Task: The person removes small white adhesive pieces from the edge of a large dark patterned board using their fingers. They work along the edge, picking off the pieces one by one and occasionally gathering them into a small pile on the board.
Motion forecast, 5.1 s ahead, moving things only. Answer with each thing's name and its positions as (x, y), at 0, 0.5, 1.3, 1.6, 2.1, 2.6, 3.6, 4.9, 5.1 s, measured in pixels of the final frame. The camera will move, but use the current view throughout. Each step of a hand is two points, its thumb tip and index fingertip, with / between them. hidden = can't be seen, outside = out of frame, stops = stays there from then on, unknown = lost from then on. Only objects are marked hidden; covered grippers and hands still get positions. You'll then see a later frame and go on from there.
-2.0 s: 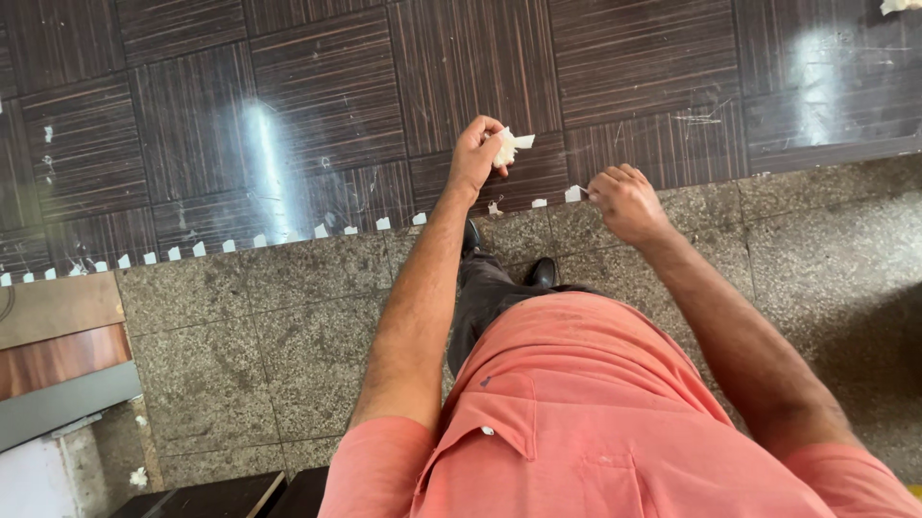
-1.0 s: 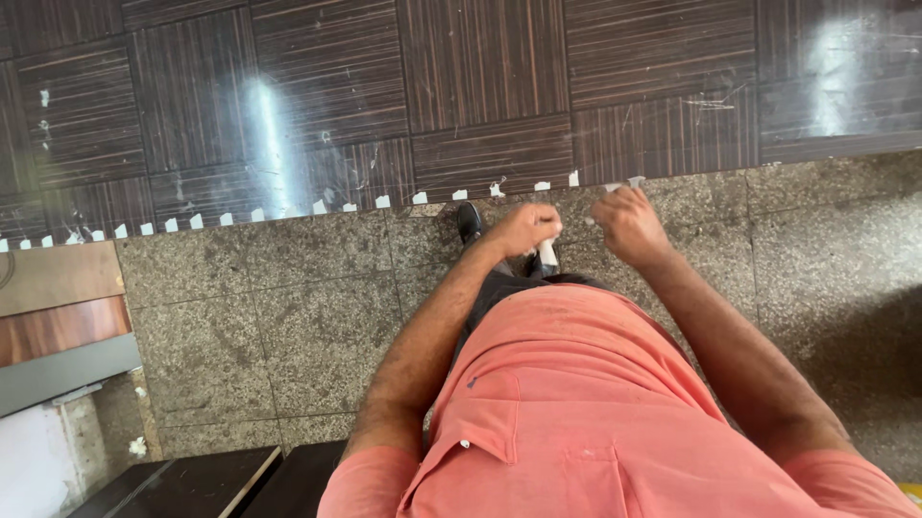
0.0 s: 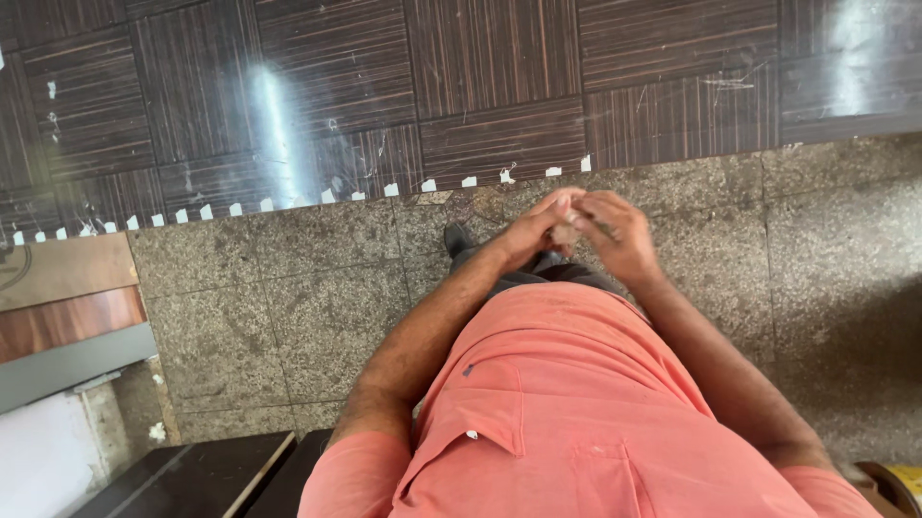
crumpled wad of white tape: (563, 230) (566, 197) (535, 116) (533, 111) (530, 121) (529, 122) (463, 134) (467, 135) (471, 132)
white tape piece: (586, 164) (586, 164) (703, 178) (709, 176) hidden hidden hidden hidden hidden
white tape piece: (553, 171) (553, 171) (553, 171) (553, 171) (553, 171) (553, 171) (677, 160) (648, 166) (705, 169)
left hand: (563, 197)/(582, 198) (563, 180)/(572, 184) (536, 101)/(532, 102) (533, 101)/(529, 100) (534, 110)/(528, 110) (531, 112)/(529, 112) (463, 119)/(461, 128) (469, 120)/(466, 130) (471, 120)/(467, 131)
right hand: (585, 218)/(581, 210) (599, 214)/(596, 202) (672, 187)/(692, 172) (680, 179)/(693, 166) (691, 168)/(695, 171) (692, 164)/(690, 169) (670, 157)/(674, 162) (641, 166)/(646, 168) (632, 164)/(639, 169)

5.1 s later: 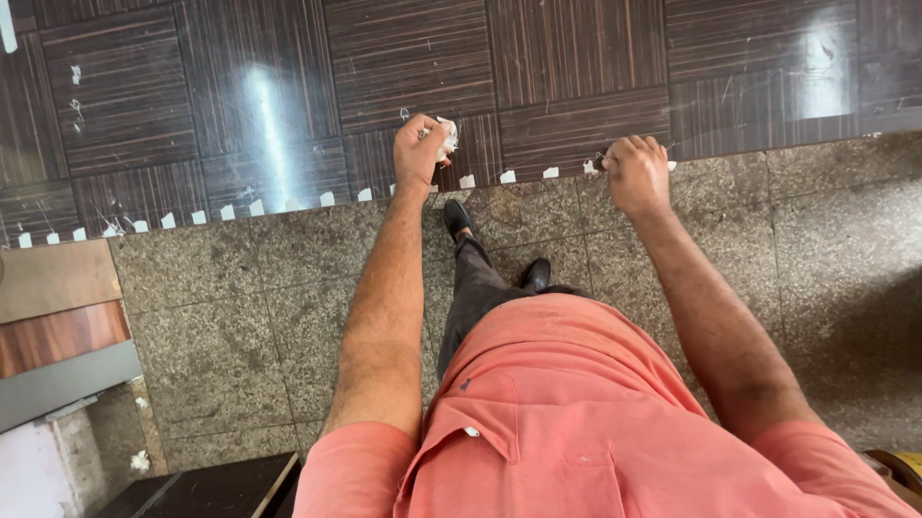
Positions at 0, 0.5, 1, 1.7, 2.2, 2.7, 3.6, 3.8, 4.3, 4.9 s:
crumpled wad of white tape: (447, 137) (446, 141) (446, 138) (445, 130) (435, 145) (565, 136) (665, 199) (664, 183) (582, 150) (515, 153)
white tape piece: (668, 165) (665, 168) (662, 165) (652, 221) hidden hidden hidden hidden hidden hidden
left hand: (446, 125)/(443, 136) (446, 126)/(445, 135) (446, 124)/(445, 133) (442, 120)/(442, 126) (439, 124)/(443, 118) (548, 125)/(558, 112) (645, 234)/(664, 159) (650, 179)/(655, 144) (577, 147)/(582, 150) (520, 147)/(516, 155)
right hand: (607, 162)/(614, 166) (598, 166)/(598, 171) (647, 173)/(661, 149) (633, 223)/(636, 218) (648, 145)/(644, 137) (582, 142)/(587, 129) (653, 203)/(671, 177) (688, 172)/(685, 159) (681, 204)/(672, 188) (644, 223)/(664, 196)

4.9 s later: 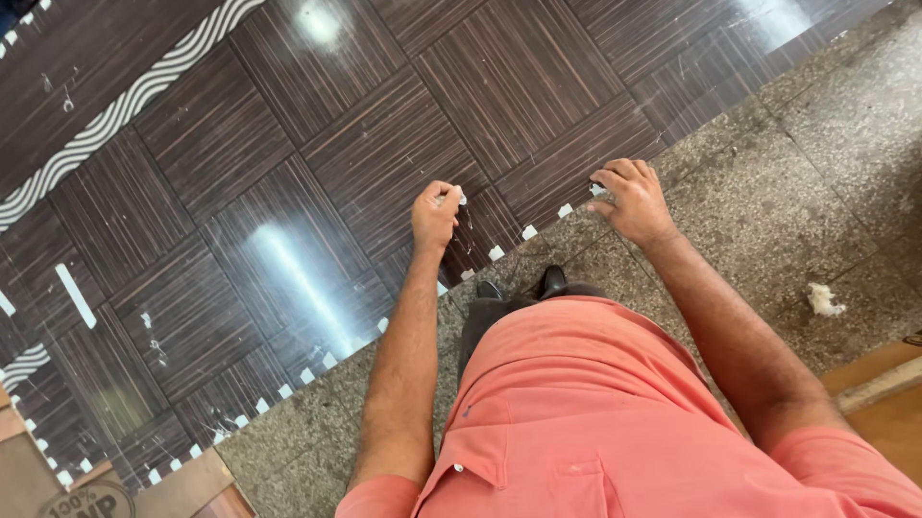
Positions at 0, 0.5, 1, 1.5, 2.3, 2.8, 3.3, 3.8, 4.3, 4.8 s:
right hand: (590, 209)/(595, 179) (591, 203)/(596, 178) (594, 199)/(604, 172) (595, 197)/(604, 168) (595, 195)/(600, 170) (594, 196)/(600, 176) (600, 187)/(604, 172) (596, 176)/(607, 169) (601, 186)/(608, 177) (601, 188)/(608, 174)

